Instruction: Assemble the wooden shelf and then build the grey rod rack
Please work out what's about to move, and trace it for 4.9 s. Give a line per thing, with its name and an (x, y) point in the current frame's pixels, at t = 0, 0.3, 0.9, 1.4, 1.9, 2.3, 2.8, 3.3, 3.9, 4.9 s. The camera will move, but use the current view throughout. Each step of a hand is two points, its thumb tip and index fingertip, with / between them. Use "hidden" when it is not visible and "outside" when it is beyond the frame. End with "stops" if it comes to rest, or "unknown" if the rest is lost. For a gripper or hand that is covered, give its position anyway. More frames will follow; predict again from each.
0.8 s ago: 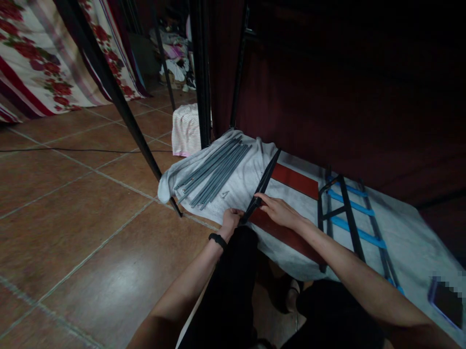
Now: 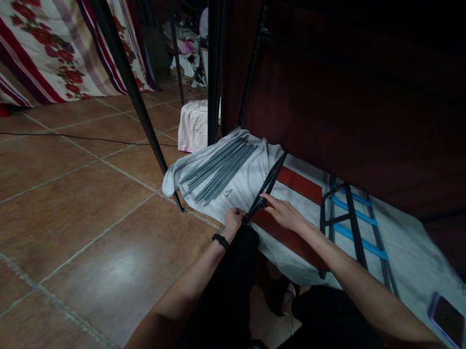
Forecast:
left hand: (245, 214)/(246, 216) (245, 214)/(247, 215) (246, 213)/(247, 211) (246, 213)/(246, 209) (246, 212)/(246, 214) (246, 211)/(246, 205) (245, 211)/(245, 216) (245, 215)/(249, 213) (244, 213)/(246, 216) (245, 211)/(245, 217)

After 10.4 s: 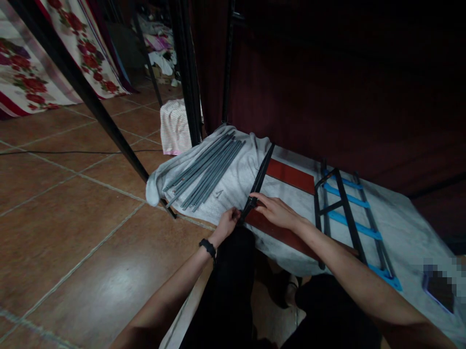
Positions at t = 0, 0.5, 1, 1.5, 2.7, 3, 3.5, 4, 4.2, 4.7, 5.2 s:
black metal side frame: (258, 182) (257, 182) (258, 182) (258, 182) (262, 178) (269, 178) (271, 178) (274, 180) (273, 179) (274, 174) (274, 174)
black metal side frame: (334, 209) (334, 209) (334, 209) (334, 209) (334, 209) (334, 209) (337, 211) (340, 213) (340, 213) (343, 212) (344, 210)
red-brown wooden shelf board: (282, 232) (282, 232) (282, 232) (282, 232) (286, 229) (285, 228) (290, 229) (291, 230) (290, 229) (283, 222) (282, 220)
left hand: (240, 216)/(240, 216) (239, 215)/(239, 218) (238, 216)/(239, 218) (238, 215)/(239, 217) (255, 210)/(247, 193) (256, 205)/(249, 192) (258, 205)/(248, 191) (258, 205)/(250, 192) (256, 205)/(249, 191) (258, 197)/(251, 185) (258, 194)/(251, 182)
right hand: (259, 208)/(249, 195) (259, 208)/(248, 195) (259, 208)/(248, 194) (259, 208)/(248, 194) (341, 252)/(333, 236) (400, 278)/(387, 267) (372, 256)/(361, 252) (369, 250)/(364, 256) (368, 248)/(363, 256) (337, 267)/(333, 266) (331, 259)/(327, 258)

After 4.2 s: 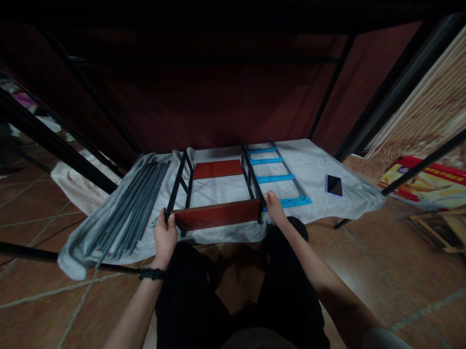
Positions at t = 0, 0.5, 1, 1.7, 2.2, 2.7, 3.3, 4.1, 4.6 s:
left hand: (172, 215)/(165, 207) (170, 208)/(164, 201) (168, 206)/(163, 199) (168, 208)/(164, 201) (168, 207)/(162, 201) (168, 207)/(163, 201) (169, 211)/(164, 203) stops
right hand: (265, 195)/(267, 201) (264, 219)/(264, 219) (258, 216)/(259, 217) (258, 212)/(259, 216) stops

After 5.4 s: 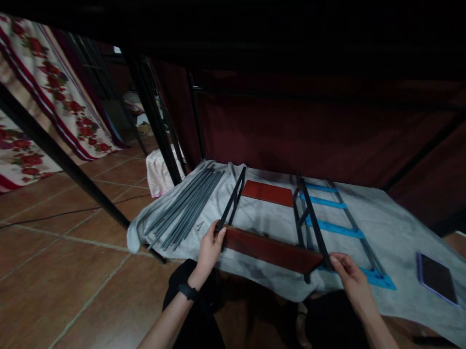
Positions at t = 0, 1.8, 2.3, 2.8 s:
left hand: (224, 230)/(221, 221) (232, 191)/(234, 190) stops

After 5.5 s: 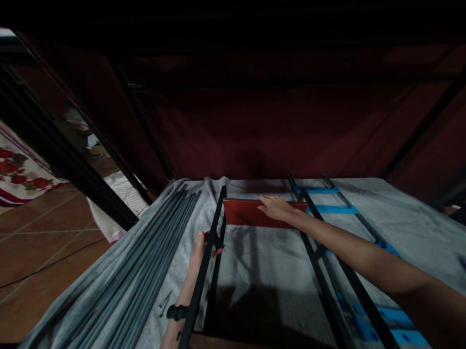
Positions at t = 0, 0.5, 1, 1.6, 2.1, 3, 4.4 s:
black metal side frame: hidden (213, 258) (220, 254) (226, 259) (227, 261) (227, 261) (221, 265)
right hand: (259, 207)/(260, 204) (235, 209)/(222, 193) (227, 208)/(219, 205) stops

